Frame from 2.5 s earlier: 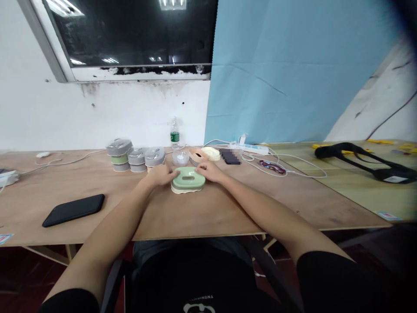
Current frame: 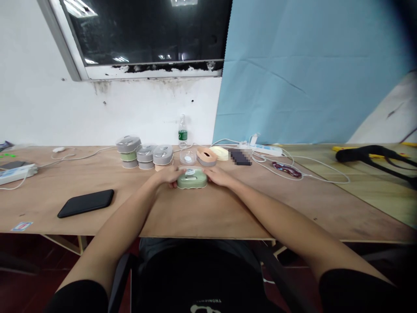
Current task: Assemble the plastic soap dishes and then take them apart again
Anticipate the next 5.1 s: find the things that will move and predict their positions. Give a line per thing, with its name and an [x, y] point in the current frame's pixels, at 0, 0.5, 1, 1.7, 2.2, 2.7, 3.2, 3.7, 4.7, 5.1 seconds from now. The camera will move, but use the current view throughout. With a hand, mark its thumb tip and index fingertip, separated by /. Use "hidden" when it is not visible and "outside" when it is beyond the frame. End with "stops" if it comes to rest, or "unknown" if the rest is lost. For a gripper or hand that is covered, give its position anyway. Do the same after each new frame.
green slotted soap dish tray: [192, 180] [195, 179] [196, 178] [150, 136] [143, 146] stops
clear soap dish lid: [192, 174] [194, 173] [196, 173] [148, 133] [142, 143] stops
cream soap dish base: [220, 152] [220, 152] [220, 152] [220, 152] [220, 152] [220, 152] [220, 151] [225, 143] [199, 181] [192, 188]
left hand: [187, 170]/[182, 177] [188, 169]/[188, 167] [191, 190]/[188, 164] [158, 148]/[134, 134] [151, 150]/[128, 144] [150, 151]/[130, 143] [145, 147]/[131, 138] [186, 161]/[183, 148] [198, 185]/[197, 171] [189, 163]/[184, 148]

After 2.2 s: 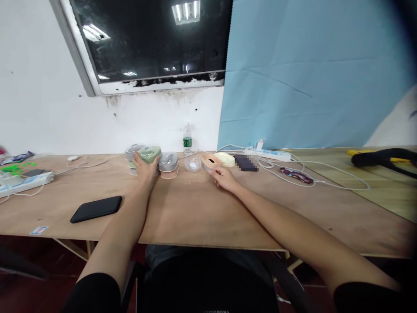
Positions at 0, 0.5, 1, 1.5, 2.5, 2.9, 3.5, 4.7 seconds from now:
cream soap dish base: [225, 158] [225, 158] [225, 157] [229, 150] [203, 187] [195, 195] stops
pink slotted soap dish tray: [211, 161] [211, 161] [211, 161] [211, 161] [213, 163] [204, 165] [199, 185] [199, 187]
left hand: [157, 157]/[136, 152] [156, 158]/[137, 151] [152, 155]/[139, 147] [190, 168]/[188, 156] [203, 192]/[202, 178] [194, 170]/[189, 155] [191, 177]/[187, 182] [188, 164]/[177, 153]
right hand: [209, 171]/[214, 177] [229, 165]/[228, 161] [223, 167]/[226, 165] [227, 161]/[228, 159] [216, 171]/[219, 168] [214, 169]/[215, 165] [207, 173]/[213, 182] [206, 162]/[207, 157]

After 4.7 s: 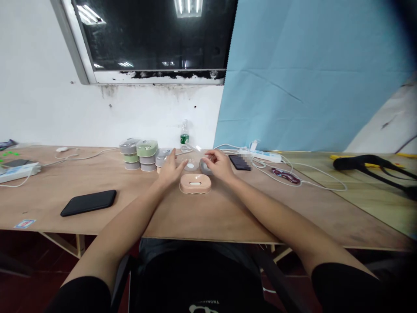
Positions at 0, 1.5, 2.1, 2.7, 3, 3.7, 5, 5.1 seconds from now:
pink slotted soap dish tray: [195, 183] [195, 185] [194, 187] [192, 187] [192, 187] [187, 161] [163, 151] [163, 151]
clear soap dish lid: [191, 156] [196, 178] [195, 180] [193, 179] [193, 179] [188, 156] [163, 145] [163, 145]
left hand: [186, 160]/[175, 149] [189, 172]/[185, 178] [190, 174]/[186, 179] [186, 179]/[186, 177] [185, 181]/[188, 173] [180, 172]/[179, 150] [199, 193]/[199, 182] [197, 193]/[197, 182]
right hand: [204, 158]/[205, 155] [204, 173]/[203, 174] [202, 182]/[200, 175] [200, 183]/[198, 174] [201, 185]/[198, 174] [208, 167]/[206, 163] [221, 163]/[218, 160] [221, 165]/[217, 161]

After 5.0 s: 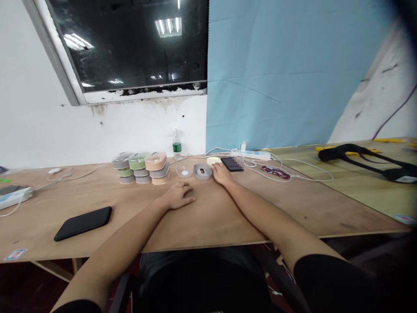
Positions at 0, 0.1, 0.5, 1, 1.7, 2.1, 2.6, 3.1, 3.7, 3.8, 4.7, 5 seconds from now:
cream soap dish base: [214, 161] [214, 161] [214, 161] [198, 157] [194, 191] stops
grey slotted soap dish tray: [203, 171] [203, 171] [203, 171] [203, 171] [200, 174] [194, 166] [195, 178] [195, 185] stops
clear soap dish lid: [184, 171] [184, 171] [184, 171] [184, 171] [184, 171] [184, 171] [184, 171] [184, 171] [184, 171] [181, 172] [191, 172] [195, 180]
left hand: [195, 200]/[194, 189] [193, 200]/[192, 189] [192, 199]/[192, 189] [184, 179]/[180, 166] [195, 199]/[194, 186] [191, 186]/[180, 163] [185, 181]/[183, 168] [189, 187]/[186, 182] [190, 193]/[186, 193] [190, 193]/[186, 192] [183, 178]/[174, 163] [188, 184]/[184, 176]
right hand: [213, 167]/[211, 165] [214, 170]/[210, 166] [213, 171]/[211, 166] [205, 168]/[203, 165] [203, 183]/[201, 174] [203, 170]/[204, 164] [206, 168]/[205, 178] [200, 175]/[205, 185] [188, 170]/[188, 168] [181, 173]/[180, 169] [203, 167]/[201, 174] [203, 172]/[208, 183]

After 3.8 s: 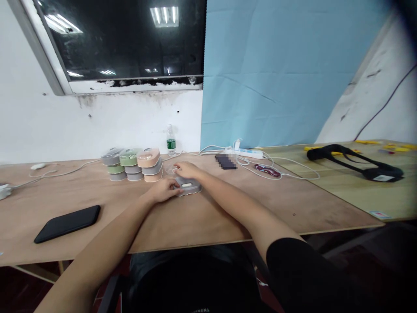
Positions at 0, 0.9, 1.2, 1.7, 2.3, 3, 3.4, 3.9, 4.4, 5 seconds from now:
grey slotted soap dish tray: [188, 185] [188, 186] [189, 186] [189, 186] [184, 186] [173, 177] [173, 177] [169, 177] stops
clear soap dish lid: [175, 170] [185, 170] [189, 178] [189, 180] [185, 179] [172, 171] stops
left hand: [183, 191]/[180, 191] [176, 176]/[167, 160] [181, 182]/[177, 174] [182, 183]/[181, 179] [180, 184]/[179, 175] [176, 185]/[173, 171] [179, 186]/[176, 169] [184, 197]/[185, 186] stops
right hand: [175, 171]/[173, 166] [197, 165]/[195, 173] [196, 170]/[202, 181] [197, 172]/[202, 182] [192, 183]/[199, 182] stops

